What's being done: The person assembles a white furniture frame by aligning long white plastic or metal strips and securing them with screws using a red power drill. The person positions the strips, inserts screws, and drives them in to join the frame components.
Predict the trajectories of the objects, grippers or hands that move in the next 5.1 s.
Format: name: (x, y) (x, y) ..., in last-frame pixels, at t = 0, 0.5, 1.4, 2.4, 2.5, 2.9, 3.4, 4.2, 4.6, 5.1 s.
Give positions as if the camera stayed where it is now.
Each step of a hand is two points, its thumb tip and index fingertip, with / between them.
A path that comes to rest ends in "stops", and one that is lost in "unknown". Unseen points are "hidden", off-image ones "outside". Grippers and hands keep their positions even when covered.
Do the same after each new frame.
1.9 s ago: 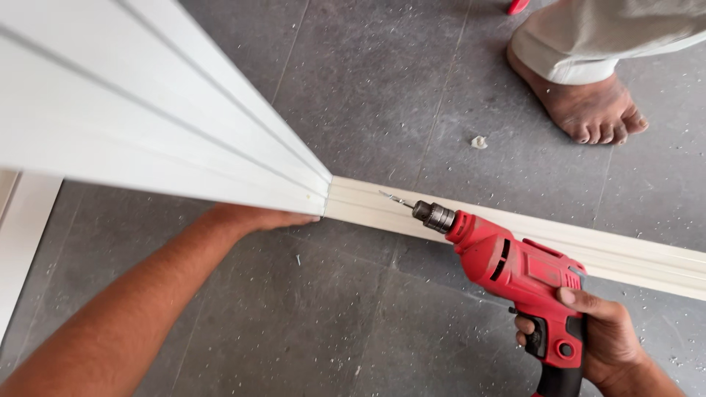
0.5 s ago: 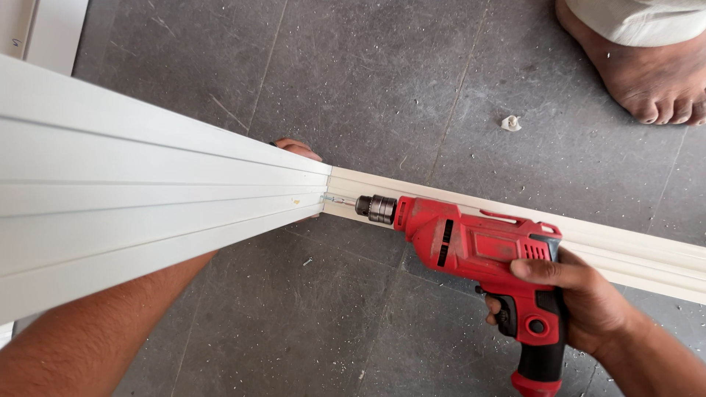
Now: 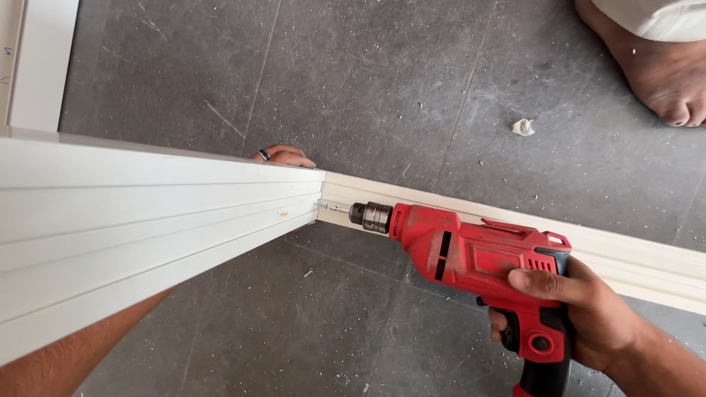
red power drill: (488, 258) (475, 263) (494, 266) (499, 268) (496, 274) (486, 280) (471, 273) (465, 251) (461, 246) (494, 274)
small silver screw: (323, 205) (327, 210) (333, 217) (332, 215) (330, 217) (326, 216) (325, 212) hidden hidden hidden
small silver screw: (308, 272) (308, 272) (308, 272) (308, 272) (308, 272) (308, 272) (308, 272) hidden hidden (330, 231)
left hand: (312, 219)/(311, 168) (311, 212)/(306, 171) (309, 211)/(312, 174) (325, 215)/(322, 170) (328, 213)/(325, 169) (332, 208)/(325, 161) (332, 209)/(322, 162) (327, 264)/(312, 241) (315, 230)/(314, 229) (328, 227)/(335, 217)
right hand: (519, 275)/(489, 270) (504, 275)/(482, 261) (519, 274)/(498, 277) (529, 289)/(505, 264) (523, 299)/(502, 267) (515, 315)/(492, 257) (499, 308)/(479, 267) (496, 260)/(473, 249) (490, 267)/(471, 248) (537, 297)/(501, 273)

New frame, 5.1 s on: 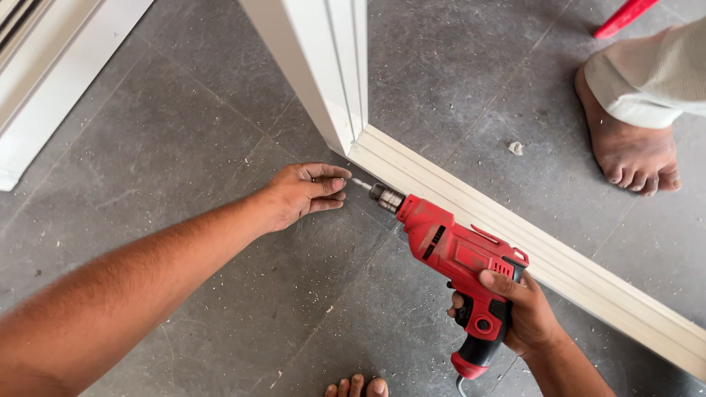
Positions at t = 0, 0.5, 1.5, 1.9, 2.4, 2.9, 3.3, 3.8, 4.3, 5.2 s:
red power drill: (459, 254) (450, 261) (464, 222) (468, 222) (467, 227) (459, 236) (454, 236) (441, 234) (440, 213) outside
small silver screw: (349, 179) (342, 202) (363, 142) (363, 140) (362, 143) (354, 149) (352, 152) (349, 148) hidden hidden
left hand: (339, 183)/(346, 179) (338, 199)/(345, 194) (351, 76)/(356, 106) (352, 79)/(358, 107) (350, 88)/(356, 111) (339, 110)/(348, 124) (334, 111)/(342, 129) (334, 103)/(344, 123) (319, 106)/(321, 123) (662, 177)/(639, 158)
right hand: (487, 272)/(462, 258) (475, 284)/(455, 257) (491, 231)/(462, 230) (498, 230)/(466, 229) (491, 237)/(463, 232) (482, 246)/(457, 242) (472, 253)/(455, 235) (457, 249)/(441, 241) (450, 228)/(440, 211) outside

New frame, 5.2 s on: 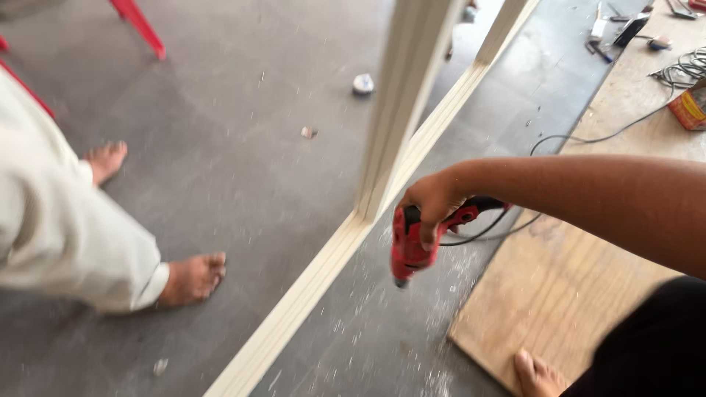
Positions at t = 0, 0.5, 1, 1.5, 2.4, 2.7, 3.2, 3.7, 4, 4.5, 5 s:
red power drill: (415, 234) (566, 128) (674, 20) (484, 33) (546, 73) (530, 90) (520, 115) (517, 124) (518, 122) (515, 124) (521, 120)
left hand: (200, 266)/(192, 267) (325, 231)/(300, 221) (637, 67)/(603, 80) (461, 64)/(454, 68) (535, 118)/(511, 109) (474, 145)/(454, 143) (443, 128)/(427, 124) (446, 120)/(428, 115) (443, 121)/(425, 116) (441, 121)/(416, 107) (443, 133)/(417, 114)
right hand: (431, 247)/(407, 233) (548, 155)/(549, 132) (596, 84)/(642, 45) (568, 99)/(559, 83) (538, 82)/(526, 98) (532, 102)/(513, 114) (526, 125)/(507, 140) (518, 137)/(503, 150) (518, 135)/(503, 149) (517, 138)/(503, 154) (509, 132)/(495, 135)

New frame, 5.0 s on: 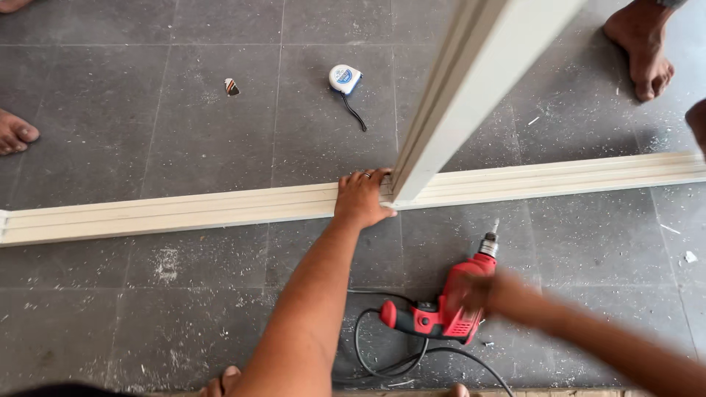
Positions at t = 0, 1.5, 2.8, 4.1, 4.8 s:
left hand: (396, 217)/(389, 168) (396, 221)/(391, 177) (386, 222)/(380, 198) (384, 216)/(379, 192) (391, 221)/(383, 198)
right hand: (458, 297)/(452, 281) (406, 215)/(407, 188) (447, 220)/(442, 174) (443, 214)/(438, 170) (445, 213)/(439, 170)

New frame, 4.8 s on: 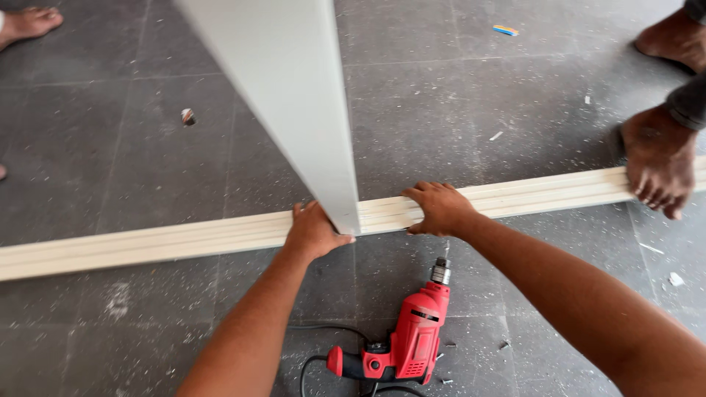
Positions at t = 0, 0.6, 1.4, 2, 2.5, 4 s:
left hand: (352, 245)/(345, 221) (332, 255)/(321, 197) (366, 244)/(346, 210) (352, 247)/(344, 222) (354, 249)/(344, 217) (347, 244)/(331, 208)
right hand: (407, 235)/(402, 191) (411, 231)/(408, 184) (443, 243)/(433, 196) (437, 237)/(431, 191) (437, 237)/(432, 193) (350, 239)/(352, 170)

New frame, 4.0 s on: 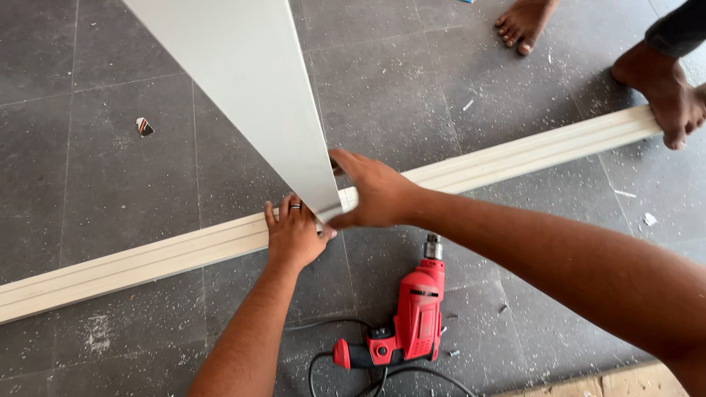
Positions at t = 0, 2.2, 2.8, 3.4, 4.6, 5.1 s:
left hand: (334, 234)/(312, 201) (258, 150)/(246, 108) (377, 307)/(377, 277) (409, 288)/(400, 267) (379, 216)/(384, 219) (430, 208)/(430, 215)
right hand: (337, 227)/(329, 156) (444, 78)/(463, 66) (491, 281)/(492, 264) (460, 293)/(454, 286) (460, 263)/(460, 248) (461, 272)/(459, 260)

